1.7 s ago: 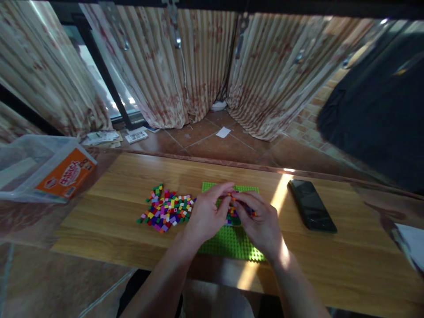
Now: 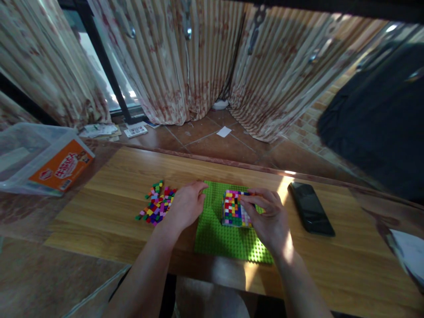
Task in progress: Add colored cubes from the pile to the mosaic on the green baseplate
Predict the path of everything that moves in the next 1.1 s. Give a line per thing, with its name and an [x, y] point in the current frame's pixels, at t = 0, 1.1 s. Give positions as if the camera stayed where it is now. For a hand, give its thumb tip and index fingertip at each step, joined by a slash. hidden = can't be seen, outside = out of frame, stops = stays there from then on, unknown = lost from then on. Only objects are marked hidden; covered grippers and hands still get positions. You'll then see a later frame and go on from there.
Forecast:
right hand: [245, 200]/[240, 200] [256, 194]/[252, 189]

